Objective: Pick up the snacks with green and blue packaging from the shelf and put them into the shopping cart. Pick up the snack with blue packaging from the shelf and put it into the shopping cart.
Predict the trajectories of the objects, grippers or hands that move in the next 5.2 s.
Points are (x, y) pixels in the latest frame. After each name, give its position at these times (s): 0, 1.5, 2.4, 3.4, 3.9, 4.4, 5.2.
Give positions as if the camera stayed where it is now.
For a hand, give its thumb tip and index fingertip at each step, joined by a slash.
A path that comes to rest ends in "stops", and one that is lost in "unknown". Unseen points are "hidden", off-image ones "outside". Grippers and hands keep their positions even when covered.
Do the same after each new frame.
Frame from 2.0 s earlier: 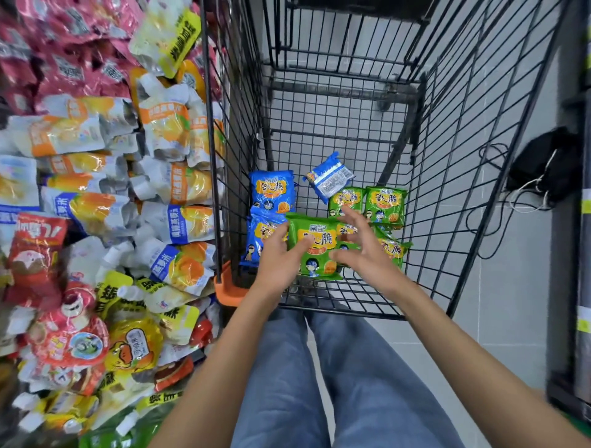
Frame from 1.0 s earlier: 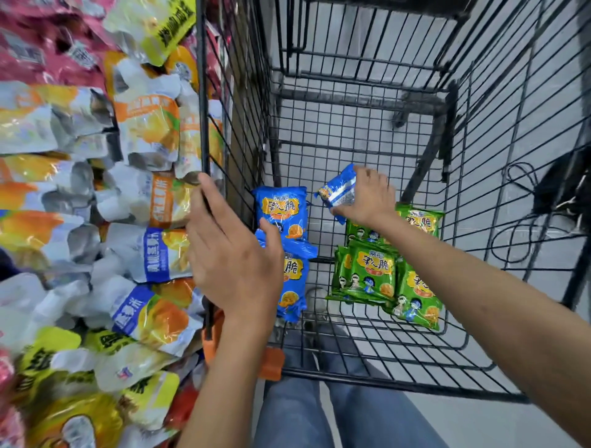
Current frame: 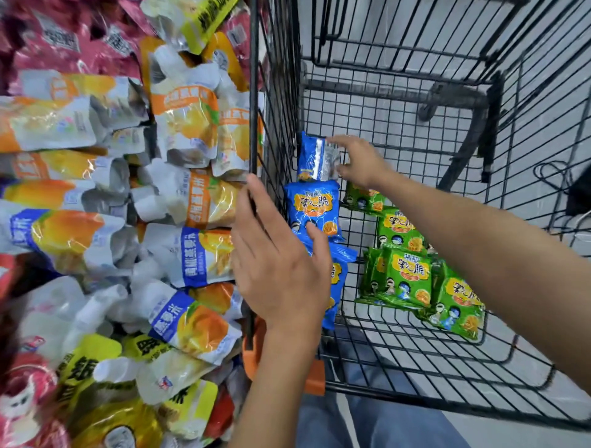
green snack packet: (364, 199) (402, 220) (374, 203) (374, 203) hidden hidden hidden
left hand: (301, 223)/(243, 183) (304, 223)/(245, 183) outside/(318, 423) outside outside outside outside
right hand: (335, 169)/(328, 138) (391, 222)/(392, 193) outside/(463, 421) outside outside outside outside

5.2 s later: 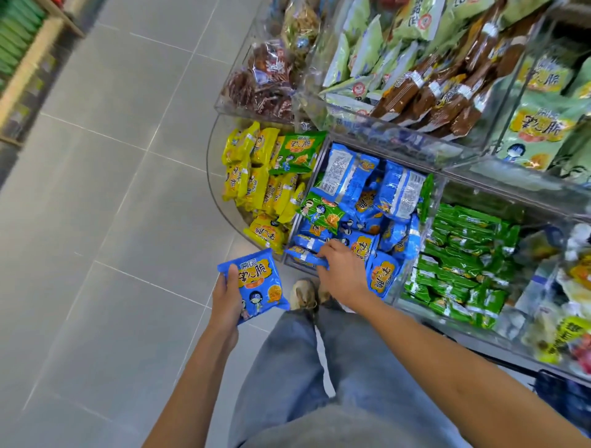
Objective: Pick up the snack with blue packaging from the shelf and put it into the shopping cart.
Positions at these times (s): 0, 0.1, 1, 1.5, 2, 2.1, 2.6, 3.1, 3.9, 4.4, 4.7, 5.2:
blue snack packet: (254, 284) (254, 281) hidden hidden hidden hidden hidden hidden (309, 266) outside outside outside
blue snack packet: (309, 244) (316, 252) (267, 293) (267, 276) (276, 265) (276, 267) hidden hidden hidden hidden hidden hidden
blue snack packet: (304, 256) (304, 256) (311, 247) (333, 266) (326, 259) (323, 262) (302, 267) (300, 264) (315, 269) outside outside outside
blue snack packet: (358, 245) (358, 245) (358, 245) (358, 245) (358, 245) (358, 245) (353, 251) (346, 253) (371, 374) outside outside outside
left hand: (233, 264)/(249, 269) (235, 260)/(246, 268) (268, 284)/(262, 278) (270, 265)/(259, 263) (277, 249)/(280, 246) (279, 245)/(287, 243) (308, 267)/(299, 256) (306, 260)/(295, 251) (323, 269)/(326, 257) outside outside outside
right hand: (323, 260)/(319, 253) (331, 259)/(326, 252) (313, 253)/(320, 237) (335, 248)/(340, 254) (333, 239)/(332, 242) (330, 239)/(325, 238) (358, 248)/(377, 248) (341, 249)/(364, 247) (373, 370)/(373, 372) outside outside outside

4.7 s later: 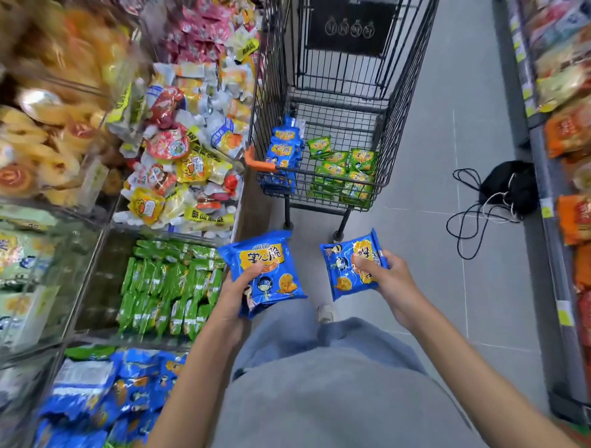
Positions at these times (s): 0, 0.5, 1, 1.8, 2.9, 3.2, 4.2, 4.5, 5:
blue snack packet: (261, 275) (235, 159) (238, 143) (256, 131) hidden hidden hidden (284, 149) (289, 151)
blue snack packet: hidden hidden hidden hidden (282, 127) (285, 127) (283, 129) (288, 127) (309, 98)
blue snack packet: (265, 270) (226, 109) (232, 91) (257, 73) (288, 110) (287, 104) stops
blue snack packet: (355, 264) (307, 136) (287, 124) (284, 132) stops
left hand: (263, 267)/(267, 257) (232, 125)/(237, 134) (237, 103)/(238, 120) (261, 84)/(262, 112) (286, 118)/(282, 127) (290, 117)/(285, 127) (287, 119)/(281, 127) (282, 122)/(285, 128) (278, 125)/(275, 129)
right hand: (350, 258)/(355, 256) (304, 138)/(320, 128) (281, 117)/(300, 114) (264, 100)/(270, 96) (290, 119)/(304, 122) (306, 113)/(303, 117) (291, 119)/(289, 122) (300, 100)/(294, 111) (312, 96)/(317, 98)

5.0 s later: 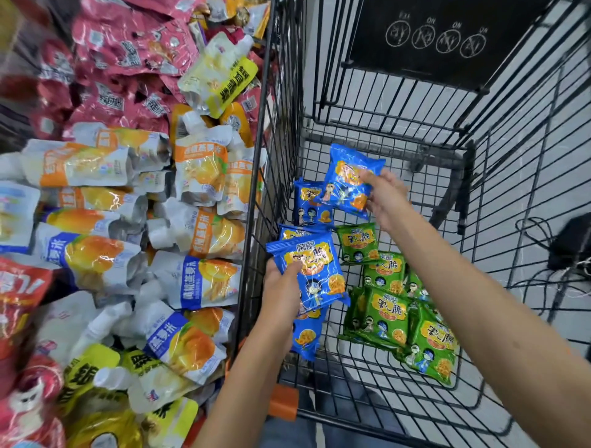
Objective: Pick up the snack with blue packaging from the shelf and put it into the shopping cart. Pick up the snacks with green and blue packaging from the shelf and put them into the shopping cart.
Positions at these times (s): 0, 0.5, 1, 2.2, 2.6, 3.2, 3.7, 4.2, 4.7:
blue snack packet: (309, 270) (310, 275) (354, 243) (301, 318) (301, 318) (301, 318) hidden hidden hidden
blue snack packet: (352, 179) (310, 200) (311, 199) (311, 199) (311, 199) (311, 199) hidden hidden hidden
left hand: (296, 258)/(287, 250) (296, 261)/(298, 254) (333, 247)/(324, 227) (238, 363)/(220, 315) outside outside outside outside outside
right hand: (356, 175)/(364, 174) (311, 189)/(333, 184) (357, 229)/(346, 227) (335, 341)/(346, 298) outside outside outside outside outside

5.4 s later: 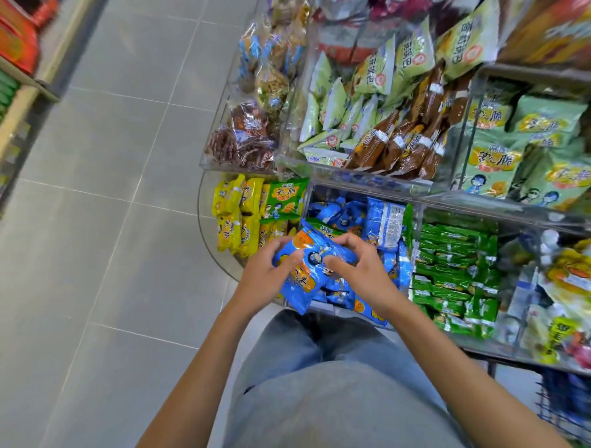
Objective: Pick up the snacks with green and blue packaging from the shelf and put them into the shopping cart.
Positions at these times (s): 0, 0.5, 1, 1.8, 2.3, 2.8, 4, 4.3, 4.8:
blue snack packet: (309, 264) (263, 275) (274, 245) (291, 244) (304, 221) (293, 218) (287, 236) (287, 236) (255, 251)
green snack packet: (323, 228) (319, 242) (332, 255) (329, 250) (313, 249) (310, 246) (277, 247) (272, 251) (233, 263)
blue snack packet: (384, 223) (384, 223) (384, 223) (384, 223) (382, 222) (385, 206) (304, 269) (301, 269) (261, 289)
blue snack packet: hidden hidden hidden hidden (356, 231) (356, 231) (354, 235) (357, 238) (376, 304)
left hand: (300, 250)/(300, 239) (258, 274)/(255, 264) (278, 264)/(266, 246) (324, 253)/(313, 245) (318, 237)/(293, 234) (310, 237)/(298, 233) (310, 263)/(293, 249) (308, 264)/(289, 248) (265, 293)/(262, 262)
right hand: (322, 255)/(325, 251) (314, 246)/(336, 252) (321, 269)/(323, 261) (335, 253)/(341, 232) (367, 242)/(393, 209) (400, 222)/(399, 202) (343, 227)/(364, 252) (350, 237)/(366, 247) (383, 294)/(383, 287)

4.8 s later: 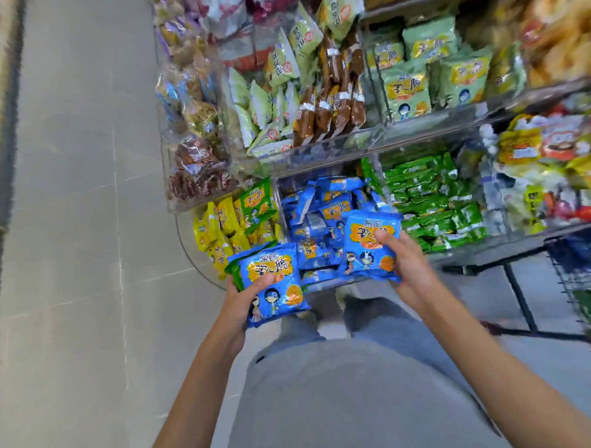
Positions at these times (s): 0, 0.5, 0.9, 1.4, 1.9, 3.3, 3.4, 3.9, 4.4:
blue snack packet: (249, 252) (420, 280) (587, 307) outside outside outside outside outside outside
green snack packet: (235, 271) (354, 264) (555, 301) outside outside outside outside outside outside
blue snack packet: (271, 283) (376, 306) (581, 354) outside outside outside outside outside outside
blue snack packet: (371, 243) (477, 412) outside outside outside hidden hidden outside hidden
left hand: (274, 279)/(261, 261) (381, 306)/(373, 275) outside/(547, 319) outside outside outside outside outside outside
right hand: (373, 233)/(370, 227) (488, 404)/(479, 394) outside outside outside outside outside outside outside

